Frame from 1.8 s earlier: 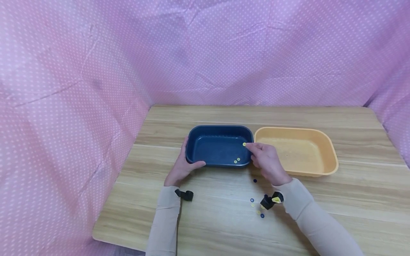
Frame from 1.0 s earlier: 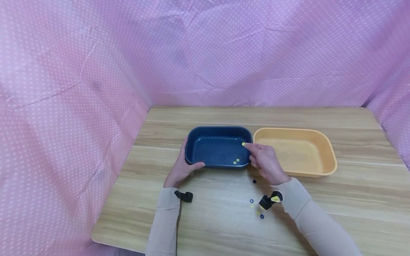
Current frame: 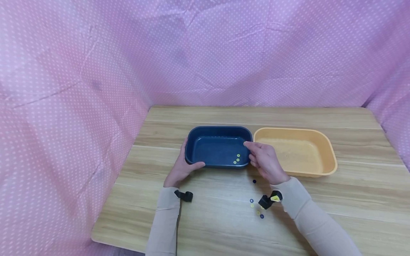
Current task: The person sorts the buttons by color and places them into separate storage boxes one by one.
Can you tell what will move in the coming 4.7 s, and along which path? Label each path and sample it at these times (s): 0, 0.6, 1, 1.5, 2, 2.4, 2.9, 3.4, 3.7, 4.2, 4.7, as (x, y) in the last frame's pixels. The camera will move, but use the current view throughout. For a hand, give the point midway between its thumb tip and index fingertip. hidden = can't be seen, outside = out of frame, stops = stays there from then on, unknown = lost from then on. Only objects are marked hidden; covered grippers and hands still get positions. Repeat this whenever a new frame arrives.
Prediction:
right hand: (245, 145) (246, 144) (247, 146) (250, 151) (253, 152) (254, 155) (257, 160) (259, 164) (257, 168) (258, 172) (258, 181)

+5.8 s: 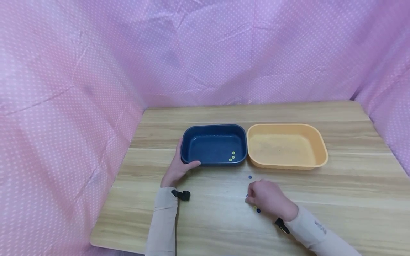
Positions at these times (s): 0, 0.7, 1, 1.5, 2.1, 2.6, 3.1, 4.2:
right hand: (248, 203) (250, 204) (254, 206) (251, 206) (252, 207) (253, 203) (248, 192) (236, 165)

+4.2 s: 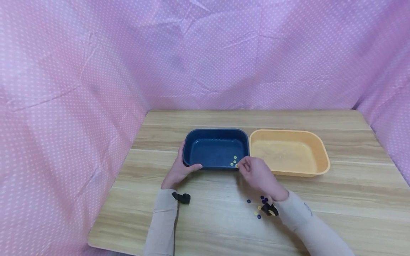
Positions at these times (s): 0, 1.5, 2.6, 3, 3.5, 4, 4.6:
yellow button: (237, 166) (241, 153) (241, 164) stops
right hand: (238, 169) (242, 154) (241, 153) (242, 154) (244, 154) (250, 162) (256, 198)

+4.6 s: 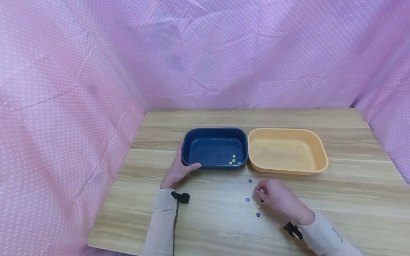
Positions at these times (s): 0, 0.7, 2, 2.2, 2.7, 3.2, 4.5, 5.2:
dark blue button: (258, 215) (258, 215) (258, 215) (258, 215) (260, 207) hidden hidden (265, 171)
yellow button: (258, 206) (258, 206) (259, 205) (259, 205) (259, 201) (258, 197) stops
right hand: (255, 197) (259, 211) (261, 213) (261, 209) (261, 209) (262, 204) (264, 198) (267, 174)

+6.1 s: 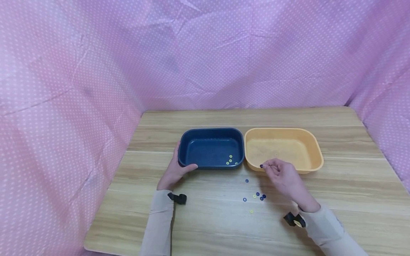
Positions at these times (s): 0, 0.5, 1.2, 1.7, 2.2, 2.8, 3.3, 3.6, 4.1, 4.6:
dark blue button: (261, 166) (257, 172) (264, 159) (268, 154) (269, 153) (270, 151) (272, 151) (272, 165) stops
right hand: (263, 168) (259, 175) (266, 161) (270, 156) (271, 155) (273, 154) (275, 153) (276, 153) (275, 154) (263, 166)

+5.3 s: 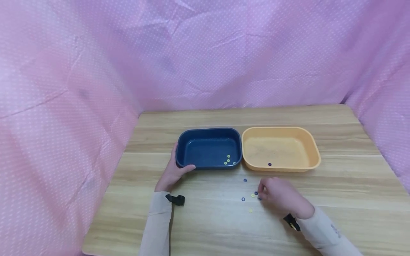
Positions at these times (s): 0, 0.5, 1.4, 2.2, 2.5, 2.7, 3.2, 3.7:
dark blue button: hidden hidden hidden hidden hidden hidden (260, 183) (265, 163)
right hand: (260, 197) (264, 199) (264, 200) (264, 198) (263, 197) (263, 197) (264, 187) (267, 164)

